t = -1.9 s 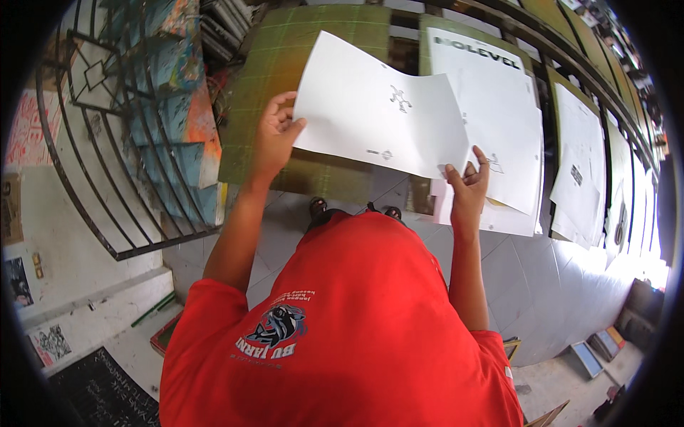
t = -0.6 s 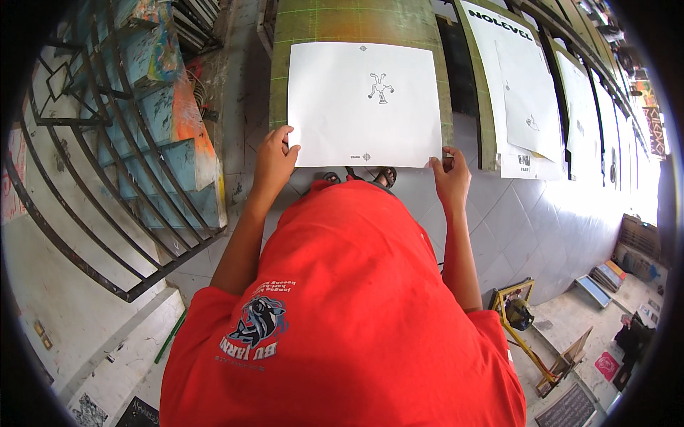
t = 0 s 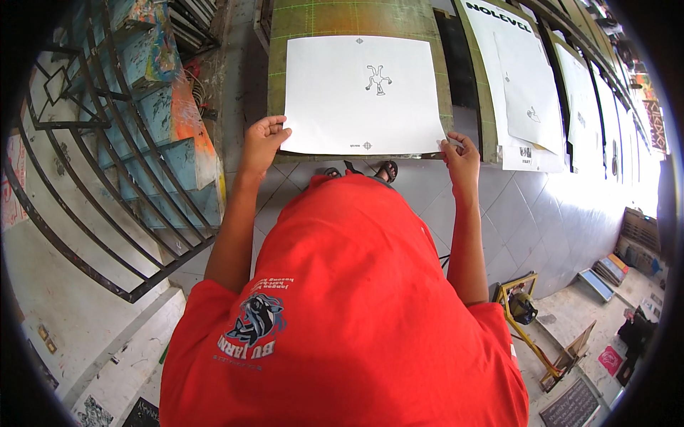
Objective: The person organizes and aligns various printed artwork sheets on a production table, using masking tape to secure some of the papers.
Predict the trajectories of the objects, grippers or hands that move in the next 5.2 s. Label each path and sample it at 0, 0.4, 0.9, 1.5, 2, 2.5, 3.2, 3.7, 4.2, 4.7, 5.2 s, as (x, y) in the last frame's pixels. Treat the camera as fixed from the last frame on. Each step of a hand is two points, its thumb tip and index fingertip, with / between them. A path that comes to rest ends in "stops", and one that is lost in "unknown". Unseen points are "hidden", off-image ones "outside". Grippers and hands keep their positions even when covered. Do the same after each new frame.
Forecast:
left hand: (291, 131)/(287, 119) (294, 135)/(287, 120) (294, 143)/(287, 124) (296, 146)/(290, 128) (294, 146)/(289, 127) (295, 146)/(290, 127) (296, 147)/(289, 127) (295, 156)/(286, 138) (382, 161)/(382, 140) (509, 134)/(519, 127) (522, 149)/(529, 142)
right hand: (443, 141)/(447, 135) (439, 145)/(446, 138) (436, 152)/(444, 145) (436, 153)/(444, 146) (436, 153)/(443, 146) (436, 154)/(443, 147) (436, 153)/(444, 147) (451, 174)/(462, 170) (530, 170)/(536, 169) (535, 156)/(540, 149) (535, 151)/(535, 150)

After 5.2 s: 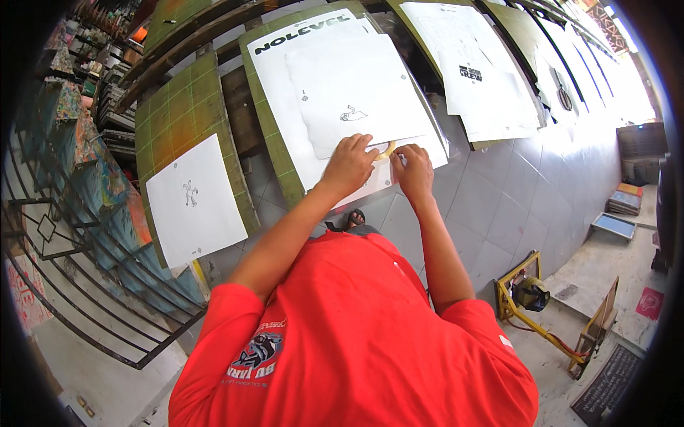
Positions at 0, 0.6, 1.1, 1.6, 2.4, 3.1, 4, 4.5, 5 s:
yellowish tape roll: (382, 151) (383, 155) (368, 193) (319, 217) (134, 356) (129, 378) (286, 165) (298, 178) (296, 180)
small clear tape piece: hidden hidden hidden hidden hidden hidden (323, 222) (334, 210) (255, 230)
left hand: (369, 166)/(375, 153) (381, 168)/(374, 162) (381, 203)/(369, 198) (328, 220)/(321, 213) (162, 419)/(151, 413) outside (308, 183)/(306, 170) (320, 192)/(318, 180) (252, 236)/(255, 226)
right hand: (394, 156)/(397, 154) (399, 157)/(402, 157) (395, 190)/(399, 189) (357, 202)/(362, 202) outside outside (335, 228)/(327, 226) (347, 217)/(333, 209) (276, 235)/(258, 233)

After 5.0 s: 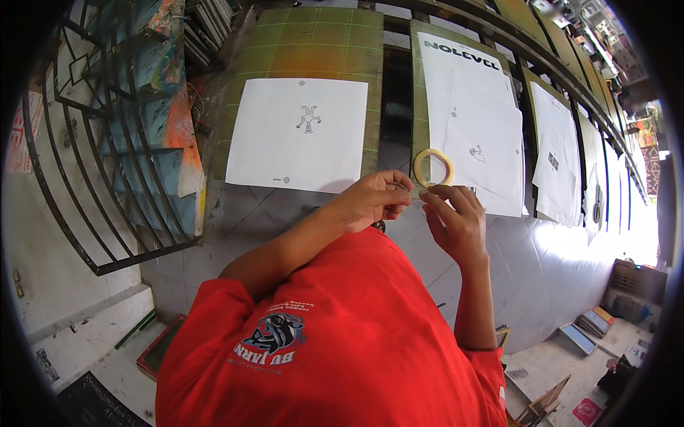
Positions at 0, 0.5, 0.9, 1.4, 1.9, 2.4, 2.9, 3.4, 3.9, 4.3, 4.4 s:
small clear tape piece: (415, 192) (378, 185) (370, 197) (360, 201) (340, 201) (337, 198) (370, 152) (368, 148) (373, 147) (366, 143) (365, 143)
left hand: (409, 196)/(410, 189) (362, 181)/(372, 187) (360, 196)/(364, 198) (353, 199)/(354, 207) (333, 203)/(327, 208) (330, 197)/(325, 199) (345, 200)/(347, 166) (345, 200)/(354, 163) (333, 182)/(343, 161) (326, 176)/(336, 153) (326, 176)/(336, 153)
right hand: (431, 206)/(426, 196) (396, 203)/(386, 191) (391, 214)/(379, 201) (380, 217)/(365, 204) (391, 210)/(436, 168) (342, 199)/(343, 186) (392, 156)/(392, 147) (385, 144)/(377, 142) (395, 141)/(387, 140) (380, 136)/(376, 135) (379, 135)/(375, 135)

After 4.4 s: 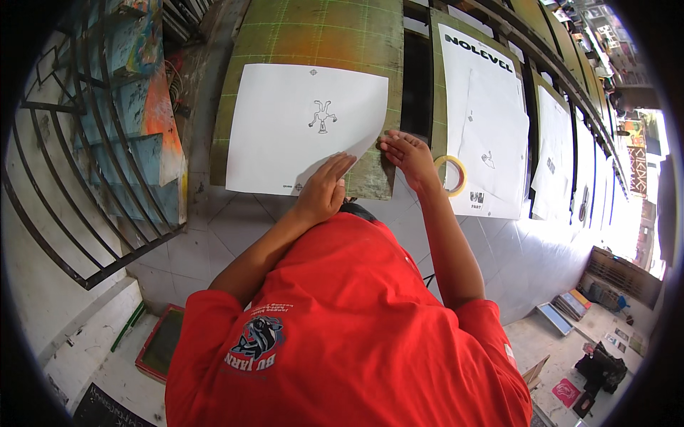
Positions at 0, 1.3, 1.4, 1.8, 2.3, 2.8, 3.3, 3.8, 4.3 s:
yellowish tape roll: (448, 176) (448, 176) (448, 176) (448, 176) (448, 176) (448, 176) (451, 177) (446, 174) (465, 190)
left hand: (340, 181)/(352, 156) (357, 194)/(359, 164) (364, 201)/(360, 161) (380, 166)/(371, 132) (377, 164)/(373, 134) (373, 163)/(371, 136) (420, 195)/(434, 176) (432, 189)/(437, 184) (452, 203)/(453, 195)
right hand: (395, 136)/(389, 133) (389, 129)/(379, 127) (388, 129)/(379, 127) (388, 131)/(379, 127) (388, 132)/(381, 127) (435, 150)/(438, 142) (456, 199)/(473, 186) (452, 203)/(464, 187) (463, 203)/(474, 181)

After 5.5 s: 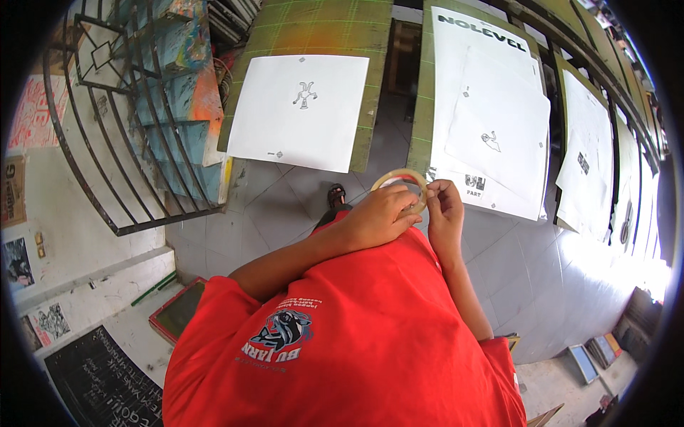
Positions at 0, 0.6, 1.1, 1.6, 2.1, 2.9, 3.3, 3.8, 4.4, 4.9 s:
yellowish tape roll: (400, 193) (286, 166) (211, 143) (199, 135) (194, 141) (194, 144) (138, 145) (108, 186) (281, 81) (439, 129)
small clear tape piece: hidden hidden hidden hidden hidden hidden hidden hidden (243, 422) (464, 238)
left hand: (417, 219)/(407, 210) (330, 191)/(321, 183) (248, 176)/(247, 166) (233, 161)/(233, 152) (224, 164)/(225, 155) (213, 151)/(220, 144) (168, 172)/(171, 161) (76, 230)/(75, 223) (288, 122)/(290, 111) (438, 158)/(446, 150)
right hand: (428, 192)/(428, 188) (354, 164)/(360, 145) (274, 149)/(280, 128) (257, 139)/(266, 116) (250, 140)/(247, 123) (243, 135)/(248, 118) (194, 157)/(183, 146) (80, 306)/(84, 343) (190, 423)/outside (462, 246)/(473, 234)

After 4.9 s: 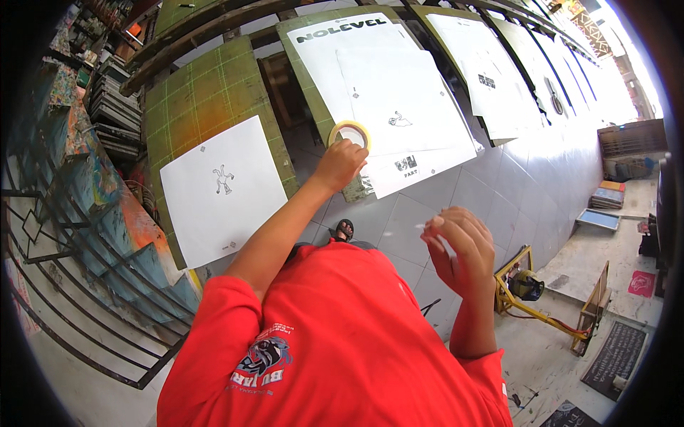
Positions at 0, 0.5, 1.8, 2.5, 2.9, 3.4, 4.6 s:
small clear tape piece: (425, 225) (335, 209) (172, 222) (184, 216) (186, 212) (187, 215) (176, 219)
left hand: (363, 164)/(365, 154) (324, 198)/(340, 210) (168, 222)/(176, 222) (177, 213)/(189, 214) (182, 209)/(192, 210) (183, 208)/(191, 209) (161, 206)/(172, 206)
right hand: (427, 231)/(429, 219) (350, 224)/(331, 213) (213, 260)/(200, 245) (225, 238)/(219, 229) (221, 240)/(216, 231) (217, 245)/(209, 236) (189, 236)/(188, 211)

